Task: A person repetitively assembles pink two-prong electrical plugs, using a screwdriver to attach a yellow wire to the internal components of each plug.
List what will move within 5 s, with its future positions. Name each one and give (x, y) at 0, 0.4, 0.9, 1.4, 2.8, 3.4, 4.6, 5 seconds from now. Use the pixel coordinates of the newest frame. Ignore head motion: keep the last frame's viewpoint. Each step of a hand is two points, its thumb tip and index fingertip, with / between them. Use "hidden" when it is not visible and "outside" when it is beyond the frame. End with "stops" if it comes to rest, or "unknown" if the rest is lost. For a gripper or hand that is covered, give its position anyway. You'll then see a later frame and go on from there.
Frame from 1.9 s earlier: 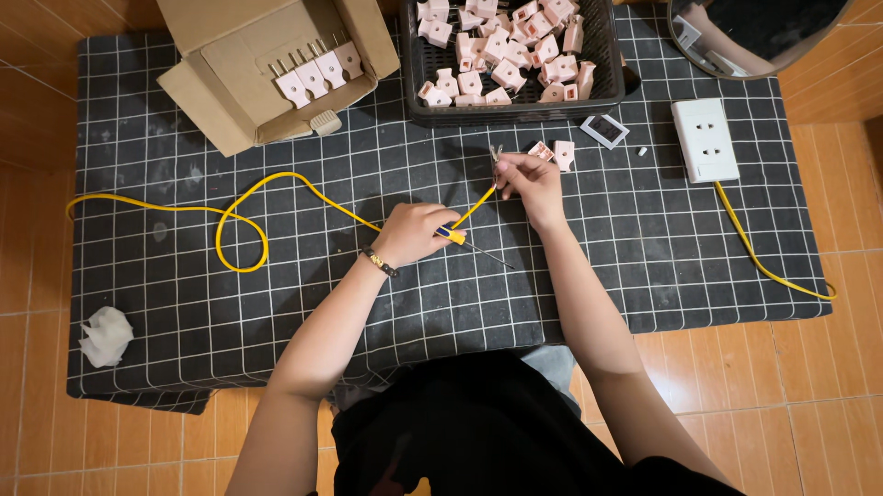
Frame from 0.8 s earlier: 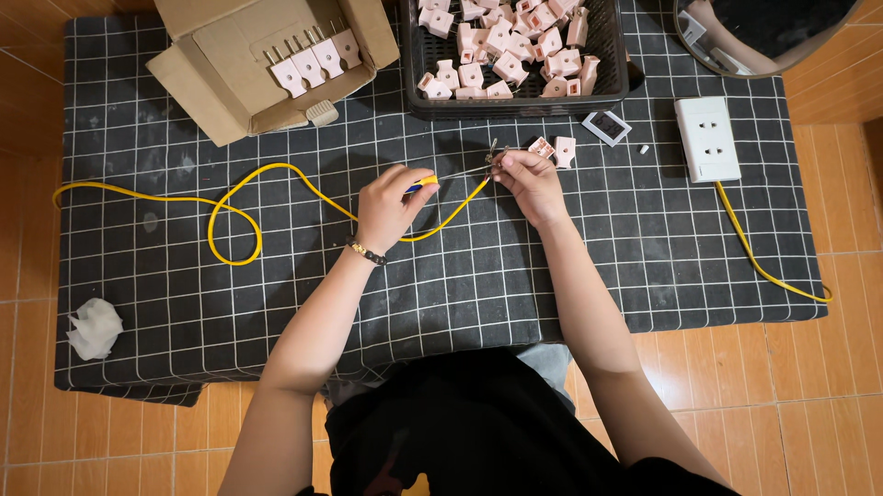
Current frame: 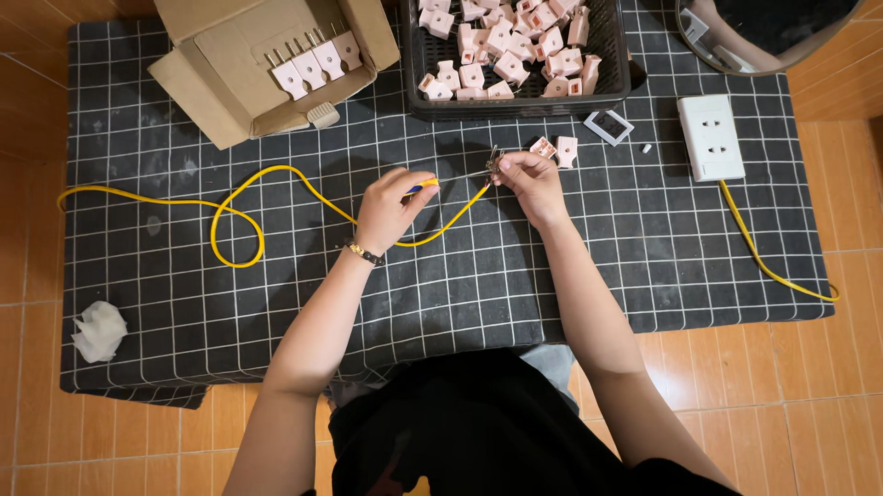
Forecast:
yellow and blue screwdriver: (435, 182) (435, 181) (435, 181) (436, 186) (456, 222) (441, 189) (431, 178) (433, 182)
left hand: (433, 187)/(433, 177) (427, 185)/(438, 175) (428, 183)/(437, 173) (425, 176)/(430, 191) (452, 226)/(460, 209) (444, 197)/(444, 183) (426, 184)/(435, 171) (420, 179)/(433, 174)

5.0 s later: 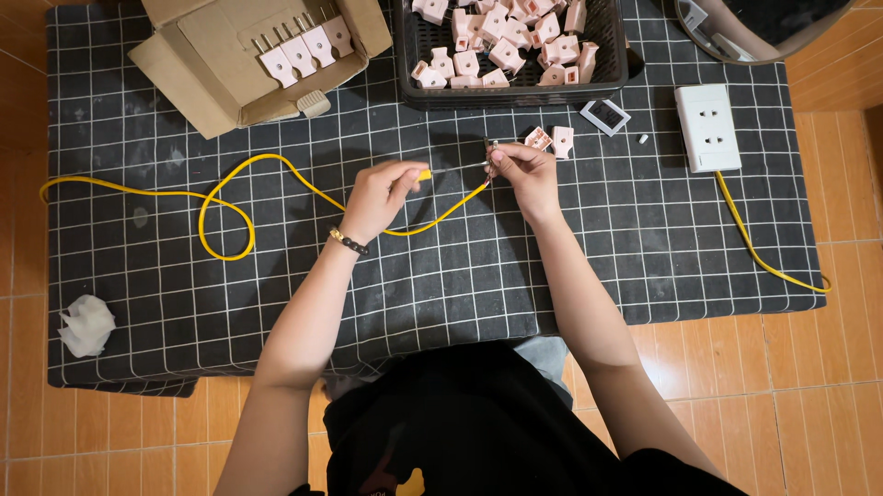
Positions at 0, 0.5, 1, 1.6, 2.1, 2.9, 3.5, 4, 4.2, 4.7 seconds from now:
yellow and blue screwdriver: (428, 174) (425, 175) (430, 179) (450, 197) (436, 179) (446, 194) (444, 196) (433, 187) (430, 180) (432, 178)
pink plug shell half: (563, 141) (563, 141) (563, 141) (563, 141) (563, 141) (561, 142) (549, 141) (530, 144) (502, 156) (471, 183)
metal plug prong: hidden hidden hidden hidden hidden (460, 193) (460, 193) (453, 183) stops
left hand: (415, 171)/(427, 166) (410, 162)/(417, 169) (429, 176)/(431, 180) (447, 202)/(449, 192) (437, 184)/(438, 179) (445, 193)/(450, 187) (443, 194)/(449, 189) (440, 187)/(443, 182) (439, 182)/(438, 177) (441, 180)/(442, 174)
right hand: (492, 153)/(489, 147) (489, 153)/(487, 146) (496, 149)/(492, 143) (502, 149)/(496, 144) (484, 167)/(481, 155) (546, 145)/(565, 123) (548, 144)/(561, 121) (546, 130)/(538, 124) (518, 139)/(505, 135) (465, 188)/(459, 169)

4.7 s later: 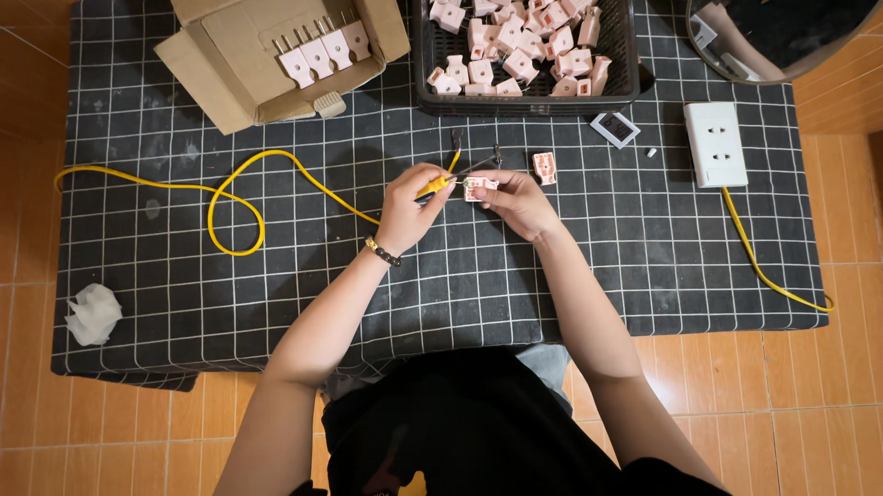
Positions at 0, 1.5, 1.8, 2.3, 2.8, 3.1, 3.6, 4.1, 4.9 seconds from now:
pink plug shell half: (480, 189) (481, 187) (508, 160) (514, 153) (513, 156) stops
metal plug prong: (462, 182) (465, 178) (504, 146) (512, 141) (508, 142) (506, 143) stops
left hand: (451, 184)/(452, 178) (451, 183)/(455, 164) (444, 184)/(439, 161) (452, 190)/(449, 178) (452, 188)/(450, 177) (450, 186)/(449, 177) (450, 184)/(447, 174) (447, 181)/(442, 161) (447, 185)/(447, 161)
right hand: (474, 193)/(469, 174) (472, 184)/(468, 173) (507, 159)/(512, 148) (512, 155)/(521, 143) (509, 159)/(518, 146) (508, 160)/(518, 147) (503, 164)/(510, 148) stops

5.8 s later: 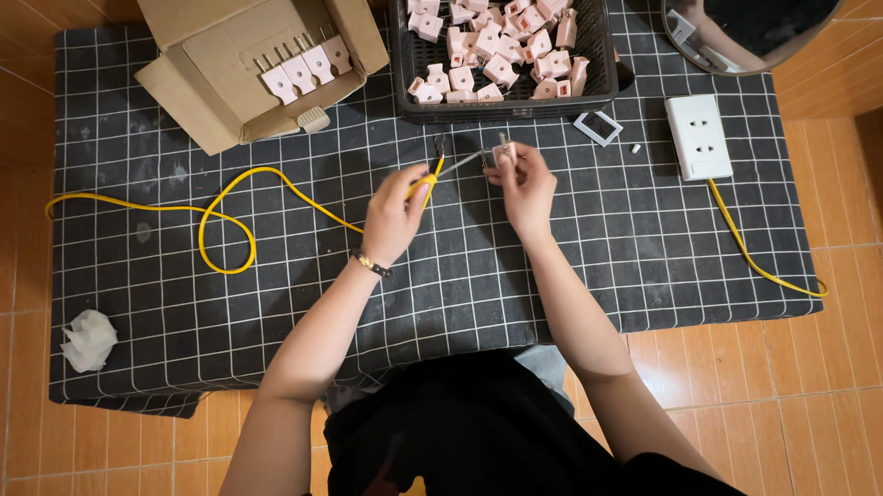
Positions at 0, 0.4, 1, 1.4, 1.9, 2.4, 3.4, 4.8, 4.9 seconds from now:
yellow and blue screwdriver: (430, 179) (423, 175) (414, 197) (419, 198) (410, 198) (420, 208) (430, 213) (434, 185) (433, 185)
pink plug shell half: (505, 156) (500, 160) (489, 166) (475, 176) (464, 182) (462, 191) (458, 197) (497, 163) (494, 162)
metal plug prong: (502, 141) (504, 143) (491, 144) (477, 154) (460, 166) (453, 177) (450, 184) (501, 146) (500, 145)
metal plug prong: hidden hidden (441, 189) (449, 187) (442, 181) (446, 191) (444, 194) (491, 146) (490, 145)
left hand: (425, 184)/(426, 166) (416, 178)/(415, 162) (431, 182)/(432, 167) (433, 189)/(437, 177) (428, 181)/(432, 176) (434, 187)/(439, 185) (439, 193)/(444, 187) (435, 192)/(433, 180) (432, 191)/(429, 180)
right hand: (504, 155)/(504, 145) (501, 152)/(491, 156) (494, 158)/(477, 162) (478, 171)/(462, 172) (460, 189)/(454, 184) (452, 208)/(450, 192) (449, 206)/(448, 200) (491, 161)/(496, 153) (490, 162)/(495, 152)

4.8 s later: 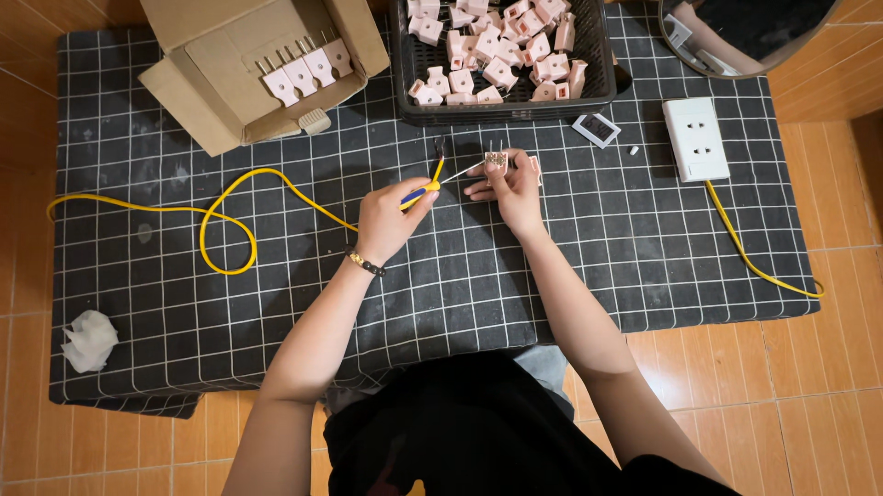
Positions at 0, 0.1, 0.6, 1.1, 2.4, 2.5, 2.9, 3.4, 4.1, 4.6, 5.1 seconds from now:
yellow and blue screwdriver: (435, 186) (434, 186) (430, 189) (429, 182) (430, 186) (427, 187) (416, 172) (381, 165) stops
pink plug shell half: (497, 164) (494, 164) (494, 166) (492, 171) (489, 172) (488, 172) (491, 166) (541, 145) (509, 151) (514, 157) (487, 175)
pink plug shell half: (535, 168) (535, 168) (535, 168) (535, 168) (535, 168) (535, 168) (535, 168) (526, 165) hidden hidden (487, 217)
metal plug prong: (501, 147) (500, 147) (494, 150) (490, 155) (486, 155) (484, 155) (492, 150) (548, 130) (511, 137) (519, 139) (492, 157)
metal plug prong: (491, 147) (490, 147) (487, 153) (483, 158) (481, 157) (479, 157) (482, 151) (537, 129) (503, 138) (509, 139) (485, 157)
left hand: (436, 193)/(433, 181) (432, 192)/(430, 181) (433, 192)/(429, 189) (428, 186)/(426, 179) (430, 188)/(429, 174) (422, 185)/(420, 169) (410, 173)/(414, 167) (380, 170)/(377, 163) (384, 173)/(382, 167) (462, 211)/(468, 202) (486, 233)/(482, 196)
right hand: (491, 162)/(496, 154) (490, 164)/(495, 154) (488, 169)/(496, 157) (483, 175)/(491, 165) (482, 176)/(487, 169) (480, 177)/(487, 169) (485, 171)/(491, 162) (540, 141)/(527, 145) (505, 154)/(516, 165) (509, 156)/(506, 167) (486, 172)/(482, 179)

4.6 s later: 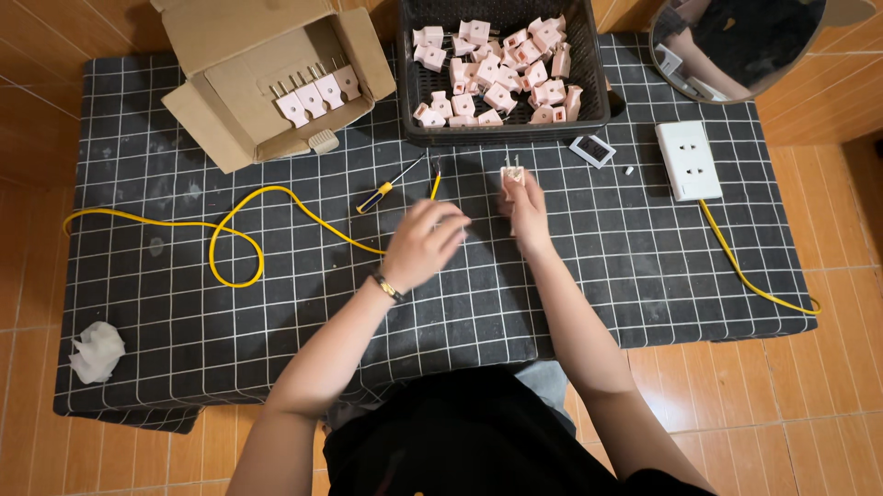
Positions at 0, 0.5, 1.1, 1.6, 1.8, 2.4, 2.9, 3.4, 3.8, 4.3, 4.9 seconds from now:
pink plug shell half: (513, 178) (487, 195) (483, 196) (473, 195) (467, 195) (460, 203) (456, 205) (463, 204) (447, 214) (460, 223) (461, 224)
pink plug shell half: hidden (487, 236) (481, 235) (454, 206) (455, 208) (454, 206) (455, 204) (463, 203) (447, 213) (460, 222) (461, 223)
metal plug prong: (517, 161) (491, 178) (490, 178) (479, 176) (467, 180) hidden hidden (466, 183) (465, 191) (463, 200) (461, 197)
metal plug prong: (508, 161) (485, 178) (485, 177) (469, 177) (457, 181) hidden hidden (457, 184) (455, 191) (453, 200) (451, 198)
left hand: (463, 229)/(468, 221) (486, 251)/(482, 215) (482, 250)/(474, 216) (454, 223)/(444, 187) (458, 228)/(446, 191) (459, 226)/(446, 190) (456, 228)/(449, 189) (452, 215)/(447, 188) (440, 209)/(442, 204) (452, 217)/(453, 214) (453, 218)/(454, 216)
right hand: (508, 177)/(505, 188) (486, 192)/(482, 199) (486, 192)/(473, 196) (467, 195)/(461, 193) (465, 195)/(453, 192) (459, 207)/(448, 188) (450, 209)/(444, 190) (454, 206)/(454, 205) (511, 184)/(510, 180) (518, 195)/(515, 188) (518, 190)/(519, 187)

